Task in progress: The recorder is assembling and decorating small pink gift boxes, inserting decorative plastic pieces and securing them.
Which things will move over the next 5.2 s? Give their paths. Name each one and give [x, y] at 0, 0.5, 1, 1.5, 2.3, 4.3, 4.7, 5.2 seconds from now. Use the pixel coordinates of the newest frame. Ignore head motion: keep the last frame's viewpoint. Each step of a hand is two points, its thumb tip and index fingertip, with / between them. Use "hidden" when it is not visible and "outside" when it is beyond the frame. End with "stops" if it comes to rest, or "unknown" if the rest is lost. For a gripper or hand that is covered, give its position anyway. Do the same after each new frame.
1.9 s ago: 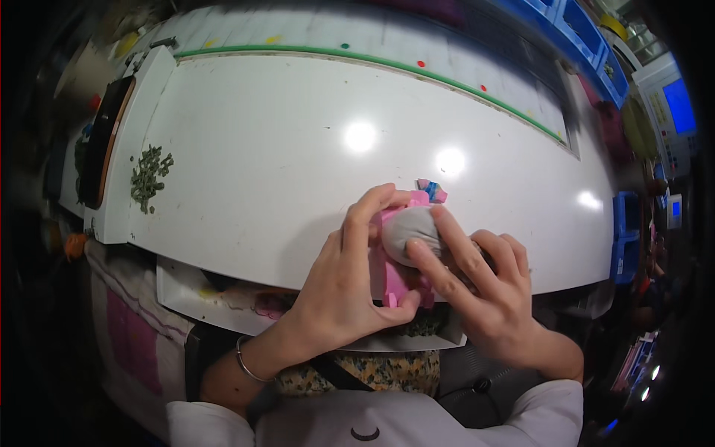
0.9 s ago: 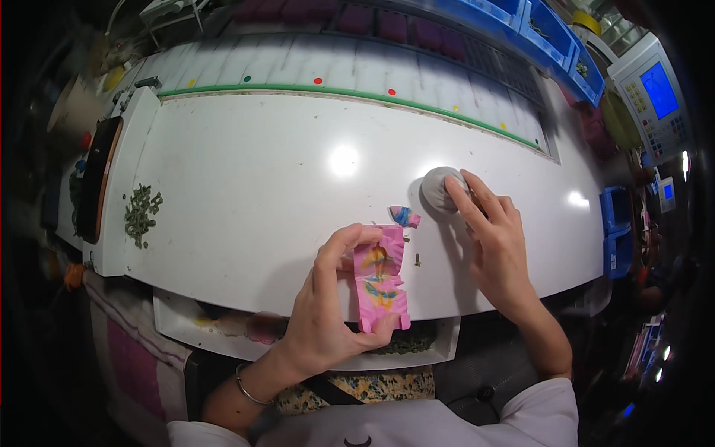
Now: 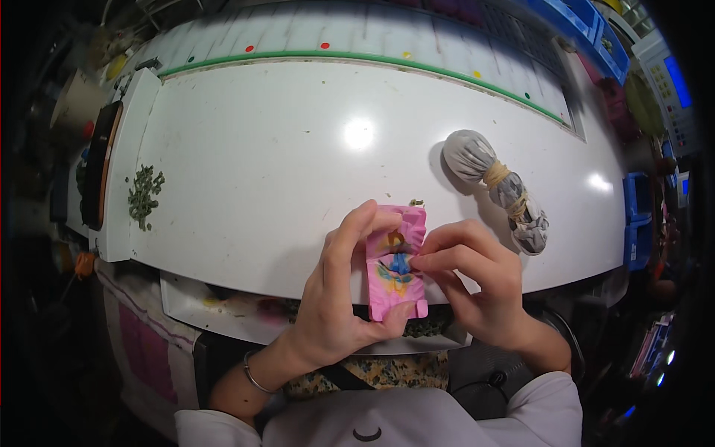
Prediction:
pink rubber mold: [395, 263] [395, 284] [400, 276] [399, 250] [179, 34] hidden hidden hidden
left hand: [407, 303]/[369, 203] [419, 302]/[371, 217] [423, 305]/[389, 244] [390, 283]/[381, 227] [183, 34]/[163, 42] [261, 121]/[249, 122] [360, 10]/outside outside
right hand: [437, 270]/[425, 258] [436, 274]/[420, 265] [413, 292]/[413, 245] [409, 269]/[409, 235] [369, 246]/[371, 164] [461, 80]/[462, 77] [464, 30]/[474, 6] [443, 22]/outside

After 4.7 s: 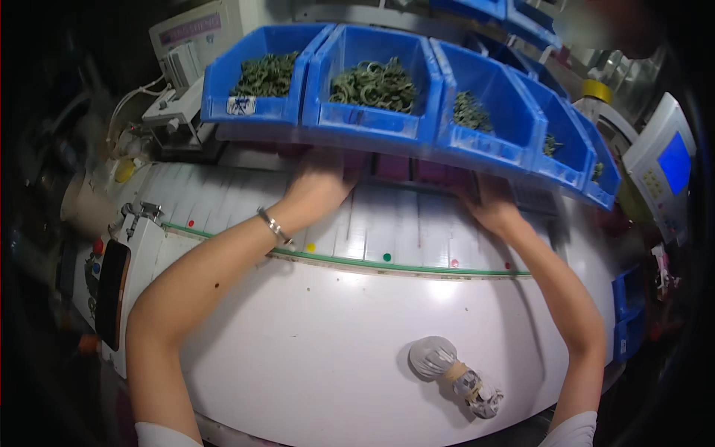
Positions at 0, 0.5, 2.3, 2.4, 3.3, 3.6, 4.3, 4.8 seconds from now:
row of pink molds, one with blue dots: [413, 170] [400, 162] [288, 268] [260, 279] [107, 402] [114, 392] [108, 395] [108, 395]
left hand: [356, 174]/[345, 144] [375, 153]/[366, 132] [299, 295]/[284, 235] [276, 308]/[257, 248] [120, 416]/[97, 395] [125, 403]/[103, 385] outside outside/[144, 439]
right hand: [458, 189]/[470, 158] [438, 181]/[442, 142] [345, 297]/[330, 227] [322, 311]/[300, 241] [121, 412]/[97, 382] [124, 399]/[105, 371] [160, 428]/[144, 415] [180, 430]/[153, 415]

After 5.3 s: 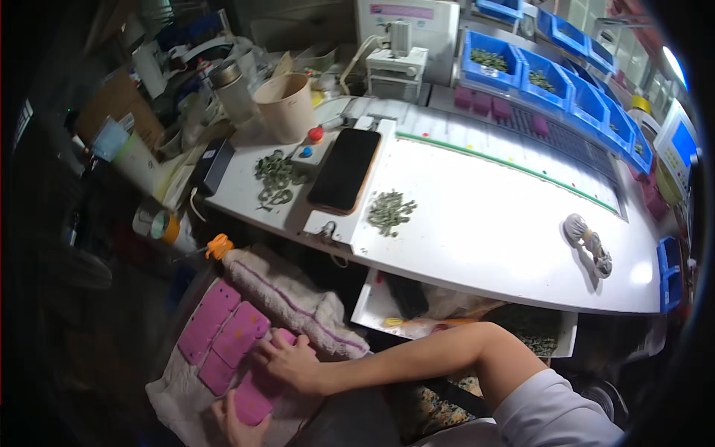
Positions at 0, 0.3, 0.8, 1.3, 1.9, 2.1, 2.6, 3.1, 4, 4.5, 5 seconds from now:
row of pink molds with yellow marks: [261, 386] [301, 364] [516, 233] [517, 226] stops
pink rubber mold with yellow dot: [285, 341] [380, 299] [557, 247] [570, 243] [583, 258] [580, 262] [580, 272] [584, 265] [579, 274] [571, 274] [572, 280]
pink ring-shaped mold insert: hidden hidden hidden hidden hidden hidden hidden hidden [579, 284] [568, 284] [562, 295]
green wax ring: hidden hidden hidden hidden hidden hidden [577, 266] [582, 268] [585, 281] [578, 279] [574, 285]
left hand: [267, 416]/[232, 387] [300, 399]/[263, 357] [491, 250]/[499, 208] [531, 244]/[535, 213] [579, 256]/[573, 259] [566, 252]/[560, 261] [574, 243]/[568, 246] [584, 244]/[573, 256] [576, 284]/[574, 268] [562, 269]/[563, 267] [559, 281]/[557, 282]
right hand: [279, 367]/[256, 352] [369, 338]/[328, 300] [544, 267]/[553, 223] [564, 266]/[573, 215] [569, 289]/[593, 247] [587, 293]/[595, 262] [584, 247]/[577, 245] [598, 251]/[585, 244] [583, 274]/[589, 263] [581, 279]/[592, 270] [574, 287]/[586, 279]

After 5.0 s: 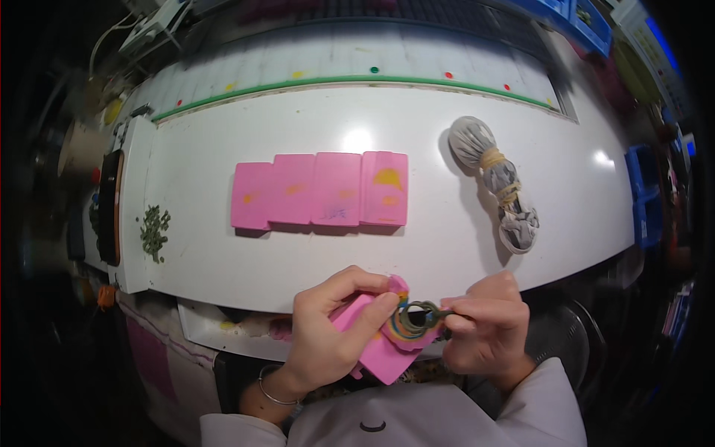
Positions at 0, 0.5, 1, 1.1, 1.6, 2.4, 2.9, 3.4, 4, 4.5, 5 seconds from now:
pink rubber mold with yellow dot: [378, 341] [341, 305] [393, 348] [395, 349] [396, 352] [370, 354] [354, 356] [210, 349] [215, 361] [261, 383] [288, 379]
pink ring-shaped mold insert: [407, 317] [368, 258] stops
green wax ring: [419, 317] [425, 262] [386, 312] [391, 315] [403, 319] [398, 334] [384, 331] [205, 300] [215, 322] [277, 353] [311, 355]
thin metal blade: hidden hidden hidden hidden hidden hidden hidden [314, 362] [311, 361] [305, 360] [337, 358]
left hand: [392, 299]/[396, 293] [356, 266]/[339, 242] [412, 323]/[410, 303] [414, 327]/[415, 307] [422, 331]/[418, 320] [395, 333]/[401, 316] [378, 331]/[372, 315] [203, 317]/[201, 301] [205, 330]/[220, 317] [265, 355]/[279, 357] [301, 353]/[308, 359]
right hand: [425, 315]/[448, 308] [473, 271]/[475, 255] [423, 316]/[438, 303] [420, 319]/[428, 308] [431, 329]/[439, 313] [440, 341]/[429, 331] [418, 339]/[412, 330] [310, 342]/[295, 327] [291, 347]/[287, 338] [331, 358]/[321, 352] [368, 354]/[339, 356]

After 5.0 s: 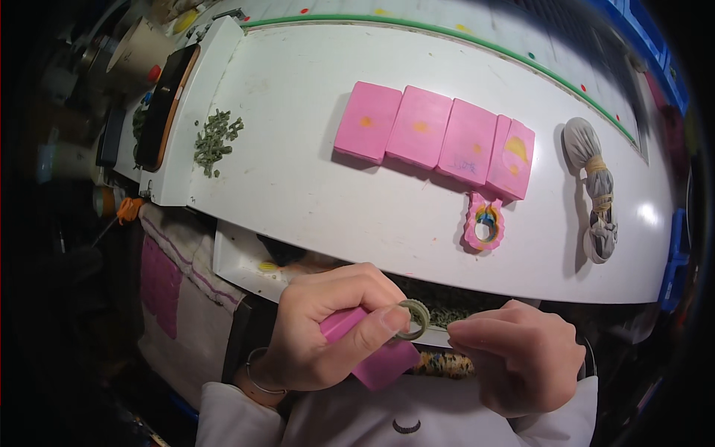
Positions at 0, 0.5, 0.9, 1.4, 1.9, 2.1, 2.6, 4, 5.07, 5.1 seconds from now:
pink rubber mold with yellow dot: [371, 348] [379, 349] [383, 349] [379, 326] [387, 329] [383, 330] [384, 325] [297, 323] [473, 279] [478, 276]
green wax ring: [410, 320] [420, 317] [426, 320] [429, 313] [444, 318] [437, 319] [427, 313] [301, 292] hidden hidden
thin metal blade: [440, 327] [446, 313] [449, 291] [482, 319] [466, 341] [458, 341] [455, 326] hidden hidden hidden
left hand: [402, 316]/[400, 325] [411, 309]/[410, 323] [418, 308]/[413, 326] [416, 308]/[422, 297] [433, 310]/[431, 301] [416, 309]/[432, 299] [435, 311]/[407, 302] [292, 289]/[287, 266] [425, 172]/[492, 207] [466, 195]/[510, 226]
right hand: [468, 329]/[454, 325] [471, 315]/[466, 307] [482, 302]/[477, 290] [502, 315]/[516, 309] [497, 341]/[499, 333] [484, 342]/[491, 333] [477, 327]/[477, 318] [345, 313]/[335, 289] [512, 280]/[514, 253] [520, 257]/[523, 219]

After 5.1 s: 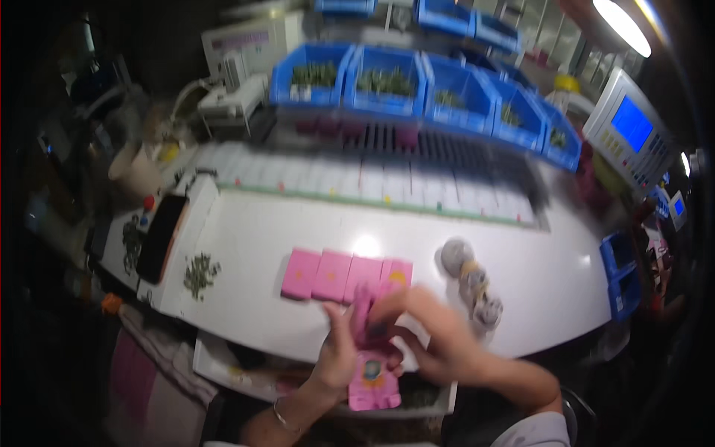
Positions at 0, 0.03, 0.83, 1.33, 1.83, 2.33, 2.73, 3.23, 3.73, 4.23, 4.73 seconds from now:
grey cloth powder pouch: [471, 282] [471, 282] [421, 310] [397, 321] [408, 323] [392, 350] [459, 311] [468, 317] stops
pink rubber mold with yellow dot: [372, 352] [374, 350] [377, 344] [368, 340] [367, 326] [366, 312] [305, 319] stops
pink ring-shaped mold insert: [382, 325] [382, 325] [382, 325] [382, 325] [382, 325] [382, 325] [382, 325] [396, 343] [406, 350] [408, 340] [410, 348]
left hand: [330, 298]/[384, 312] [349, 306]/[396, 321] [344, 289]/[398, 318] [339, 287]/[384, 322] [339, 275]/[385, 307] [340, 288]/[377, 291] [331, 325]/[301, 296] [395, 347]/[394, 325] [400, 365]/[401, 358] [405, 370]/[406, 350] [411, 371]/[426, 313]
right hand: [387, 344]/[379, 329] [391, 332]/[384, 313] [444, 337]/[421, 302] [418, 347]/[390, 316] [409, 347]/[390, 323] [412, 373]/[376, 339] [461, 338]/[444, 299] [403, 346]/[403, 333] [410, 336]/[413, 330] [416, 327]/[422, 322] [422, 324]/[430, 324]

